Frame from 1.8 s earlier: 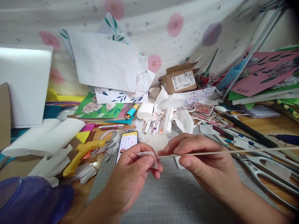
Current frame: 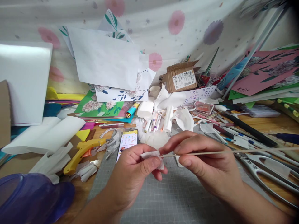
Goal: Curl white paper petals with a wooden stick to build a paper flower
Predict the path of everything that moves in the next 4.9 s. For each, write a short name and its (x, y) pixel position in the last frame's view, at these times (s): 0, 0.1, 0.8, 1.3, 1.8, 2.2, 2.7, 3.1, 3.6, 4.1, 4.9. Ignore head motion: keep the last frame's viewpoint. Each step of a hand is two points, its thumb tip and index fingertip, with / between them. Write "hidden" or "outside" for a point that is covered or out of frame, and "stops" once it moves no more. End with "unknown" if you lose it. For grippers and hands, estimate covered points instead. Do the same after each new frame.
flat wooden craft stick: (229, 152) (229, 151) (236, 146) (226, 159) (210, 131) (199, 133) (202, 127) (186, 134) (199, 131) (209, 122) (207, 127)
white paper petal: (154, 159) (154, 159) (158, 147) (155, 144) (156, 143) (156, 141) (160, 140) (157, 139) stops
left hand: (164, 157)/(160, 164) (163, 158)/(159, 162) (152, 157)/(140, 158) (153, 157)/(150, 168) (145, 149)/(143, 158) (130, 140)/(133, 145) (150, 150)/(152, 154) (141, 141)/(145, 143) (113, 130)/(119, 131) (117, 134)/(122, 136) (118, 136)/(122, 139)
right hand: (178, 162)/(175, 160) (178, 162)/(175, 161) (181, 157)/(179, 157) (171, 161)/(166, 164) (172, 135)/(168, 141) (170, 136)/(170, 141) (175, 130)/(173, 138) (163, 139)/(162, 142) (172, 132)/(170, 139) (185, 126)/(181, 132) (187, 130)/(177, 134)

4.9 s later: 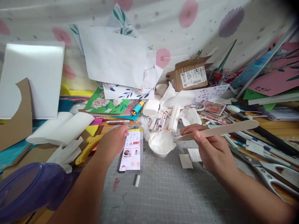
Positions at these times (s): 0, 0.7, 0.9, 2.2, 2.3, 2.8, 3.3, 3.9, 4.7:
flat wooden craft stick: (217, 131) (229, 122) (232, 120) (239, 147) (229, 150) (223, 144) (215, 145) (213, 145) (204, 141)
small white paper square: (186, 162) (186, 162) (186, 162) (195, 168) (197, 167) (194, 165) (198, 167) (199, 171) (192, 162)
left hand: (124, 133)/(127, 136) (182, 186)/(194, 188) (182, 172)/(189, 163) (188, 170)/(192, 174) (187, 170)/(192, 175) (192, 171)/(197, 169) (192, 171)/(196, 173) (190, 170)/(197, 178) (121, 164)/(128, 157)
right hand: (193, 132)/(183, 136) (208, 119)/(195, 129) (209, 118)/(197, 128) (231, 154)/(219, 171) (228, 160)/(217, 176) (219, 156)/(210, 170) (210, 155)/(211, 170) (210, 155)/(207, 171) (199, 149)/(200, 165)

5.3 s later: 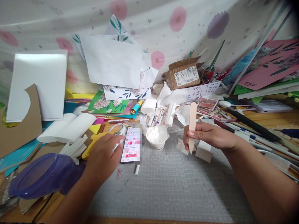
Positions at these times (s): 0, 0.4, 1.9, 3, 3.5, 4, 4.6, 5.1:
flat wooden craft stick: (192, 128) (192, 122) (189, 145) (186, 151) (190, 129) (191, 151) (193, 149) (192, 148)
small white paper square: (182, 147) (182, 143) (174, 159) (175, 168) (175, 169) (171, 164) (178, 167) (176, 163)
left hand: (119, 143)/(124, 138) (122, 119)/(127, 119) (174, 171)/(178, 177) (169, 163)/(170, 169) (170, 166)/(170, 172) (168, 161)/(170, 167) (172, 168)/(171, 173) (172, 167)/(169, 175)
right hand: (186, 134)/(189, 148) (184, 126)/(185, 143) (185, 156)/(184, 172) (182, 167)/(178, 173) (182, 140)/(179, 144) (186, 168)/(175, 172) (189, 166)/(181, 170) (188, 165)/(182, 171)

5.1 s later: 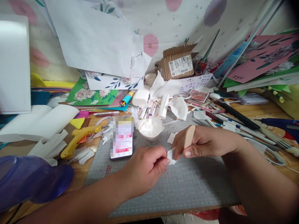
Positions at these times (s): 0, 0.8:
flat wooden craft stick: (188, 140) (199, 129)
right hand: (185, 157)/(177, 163) (187, 149)/(175, 157)

